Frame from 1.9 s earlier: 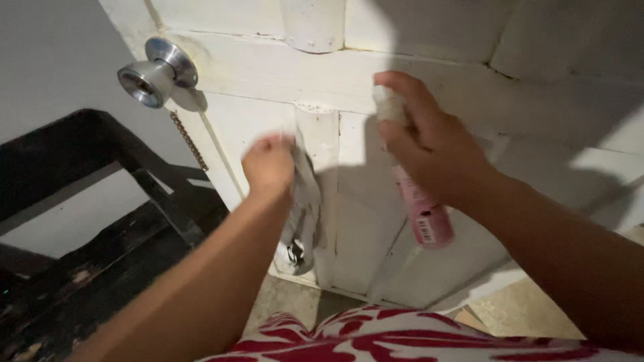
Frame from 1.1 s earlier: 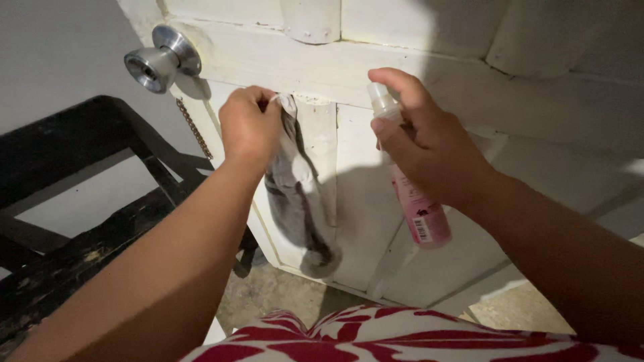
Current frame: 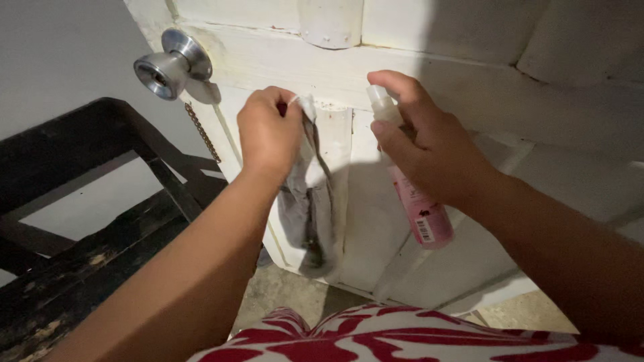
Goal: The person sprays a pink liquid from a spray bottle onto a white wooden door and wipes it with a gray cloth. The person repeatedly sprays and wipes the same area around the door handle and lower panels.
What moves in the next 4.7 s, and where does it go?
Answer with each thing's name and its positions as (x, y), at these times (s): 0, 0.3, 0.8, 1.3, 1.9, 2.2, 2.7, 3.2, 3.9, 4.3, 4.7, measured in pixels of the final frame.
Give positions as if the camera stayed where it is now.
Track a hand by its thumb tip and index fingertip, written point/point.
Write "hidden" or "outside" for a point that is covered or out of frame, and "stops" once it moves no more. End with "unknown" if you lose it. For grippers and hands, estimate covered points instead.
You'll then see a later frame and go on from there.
pink spray bottle: (410, 177) (389, 172) (369, 165) (365, 158) (379, 158) (401, 164) (466, 189) (536, 240) (609, 281) (639, 292) outside
gray cloth: (307, 189) (308, 176) (273, 186) (250, 140) (307, 144) (301, 168) (338, 165) (392, 163) (436, 184) (473, 211) (513, 227)
left hand: (296, 100)/(293, 99) (321, 104)/(319, 102) (227, 112)/(223, 112) (224, 82)/(219, 80) (277, 68)/(275, 68) (287, 106)/(284, 105) (329, 88)/(327, 87) (408, 56)/(406, 48) (453, 71)/(448, 66) (523, 111)/(524, 106) (584, 128)/(610, 117)
right hand: (375, 131)/(373, 80) (349, 136)/(358, 91) (329, 130)/(335, 110) (324, 125)/(332, 105) (344, 119)/(355, 99) (367, 126)/(378, 105) (428, 147)/(429, 121) (501, 189)/(502, 155) (584, 222)/(579, 184) (615, 232)/(608, 191) outside

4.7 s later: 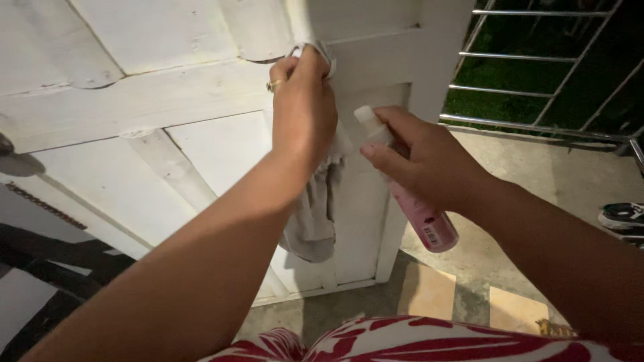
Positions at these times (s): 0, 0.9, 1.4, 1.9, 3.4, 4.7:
pink spray bottle: (408, 188) (376, 119) (346, 121) (262, 94) (281, 92) (284, 89)
gray cloth: (316, 181) (358, 161) (341, 207) hidden (395, 118) (362, 130)
left hand: (319, 87)/(326, 73) (339, 36)/(341, 33) (374, 119)/(339, 92) (287, 97)/(252, 66) (299, 75)/(272, 60) (301, 84)/(276, 72)
right hand: (367, 152)/(368, 124) (358, 87)/(349, 69) (341, 73)/(339, 70) unknown

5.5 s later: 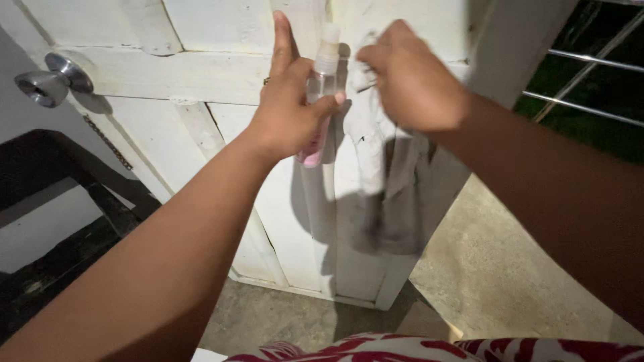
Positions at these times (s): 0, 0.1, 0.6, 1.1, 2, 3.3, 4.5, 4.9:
pink spray bottle: (320, 99) (309, 96) (325, 98) (302, 96) (338, 121) (285, 153) (283, 151) (279, 149)
gray cloth: (387, 156) (383, 153) (419, 168) (396, 154) (414, 191) (392, 179) (402, 171) (380, 187)
left hand: (339, 98)/(318, 76) (330, 96)/(309, 74) (343, 94)/(326, 75) (323, 89)/(305, 70) (355, 128)/(337, 110) (302, 155)/(285, 132) (297, 155)/(278, 132) (293, 154)/(275, 135)
right hand: (386, 73)/(362, 58) (410, 73)/(385, 58) (389, 77)/(366, 62) (434, 70)/(418, 53) (433, 135)/(413, 119) (417, 126)/(397, 108) (417, 125)/(402, 92) (409, 143)/(386, 124)

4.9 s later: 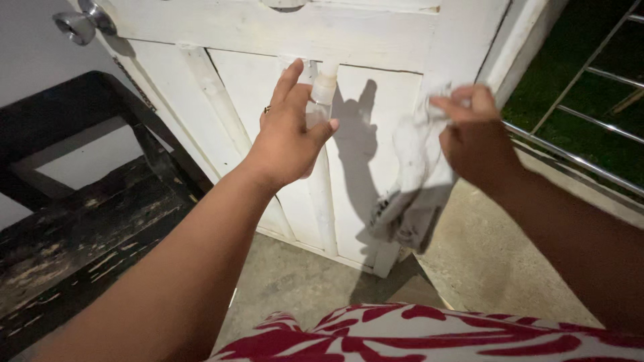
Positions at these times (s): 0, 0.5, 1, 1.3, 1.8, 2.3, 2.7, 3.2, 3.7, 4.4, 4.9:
pink spray bottle: (317, 117) (322, 120) (318, 121) (319, 122) (325, 119) (333, 118) (326, 120) (301, 122) (263, 127) (228, 137) (220, 136)
gray cloth: (418, 171) (451, 127) (441, 170) (427, 136) (427, 171) (431, 178) (428, 165) (395, 183) (369, 180) (339, 183) (321, 173)
left hand: (331, 124)/(315, 101) (339, 131)/(330, 96) (334, 133)/(326, 104) (335, 131)/(326, 100) (339, 132)/(333, 102) (348, 130)/(341, 96) (342, 129)/(337, 100) (316, 129)/(308, 99) (279, 133)/(268, 105) (246, 140)/(229, 110) (235, 141)/(218, 110)
right hand: (458, 127)/(435, 103) (501, 47)/(494, 9) (472, 111)/(462, 83) (477, 76)/(467, 50) (458, 124)/(450, 106) (461, 132)/(444, 117) (455, 108)/(439, 86) (411, 143)/(404, 118) (378, 138)/(365, 113) (340, 140)/(333, 114) (324, 131)/(311, 107)

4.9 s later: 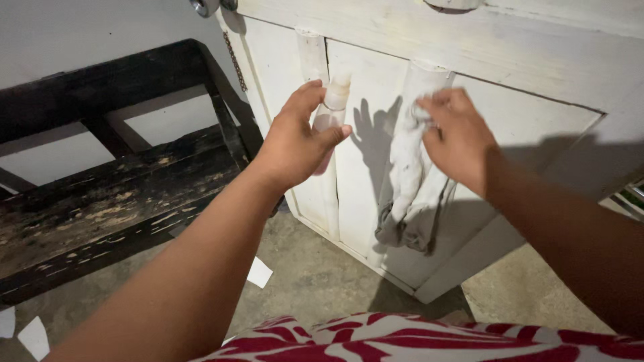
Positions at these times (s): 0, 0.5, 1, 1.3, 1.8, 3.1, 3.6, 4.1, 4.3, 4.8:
pink spray bottle: (330, 121) (327, 120) (320, 119) (316, 117) (293, 121) (273, 122) (255, 127) (253, 128) stops
gray cloth: (415, 176) (425, 160) (414, 173) (391, 163) (409, 156) (373, 153) (376, 180) (353, 147) (359, 183) (362, 148)
left hand: (345, 128)/(333, 93) (344, 127)/(332, 92) (338, 126)/(327, 96) (332, 126)/(323, 93) (310, 130)/(301, 96) (291, 132)/(274, 95) (275, 136)/(258, 100) (274, 132)/(256, 98) (266, 139)/(251, 106) (270, 137)/(251, 102)
right hand: (431, 132)/(420, 103) (431, 111)/(423, 78) (414, 130)/(410, 95) (396, 114)/(411, 74) (405, 103)/(415, 67) (374, 117)/(377, 77) (370, 145)/(374, 110) (358, 109)/(352, 71) (365, 153)/(361, 122) (368, 109)/(370, 66)

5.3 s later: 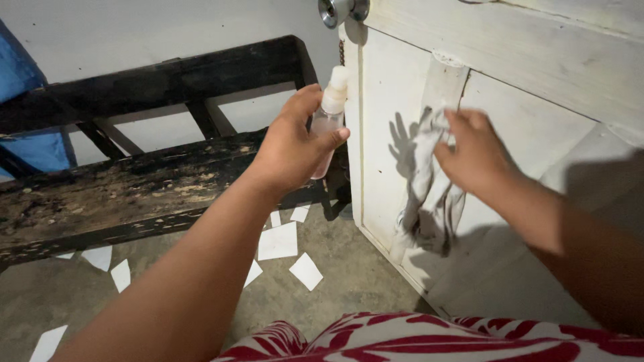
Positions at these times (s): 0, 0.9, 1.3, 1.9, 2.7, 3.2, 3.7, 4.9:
pink spray bottle: (328, 122) (329, 131) (335, 120) (332, 102) (336, 101) (336, 99) (331, 99) (349, 100)
gray cloth: (433, 181) (426, 164) (429, 184) (425, 190) (421, 176) (413, 175) (429, 156) (454, 140)
left hand: (348, 131)/(332, 93) (348, 141)/(330, 104) (354, 130)/(340, 91) (347, 114)/(340, 73) (351, 112)/(349, 74) (352, 114)/(350, 74) (347, 109)/(342, 66) (362, 114)/(362, 75)
right hand: (439, 144)/(449, 109) (432, 124)/(439, 82) (433, 141)/(435, 109) (446, 158)/(455, 122) (444, 143)/(456, 109) (444, 144)/(450, 106) (455, 108)/(469, 66) (515, 78)/(533, 34)

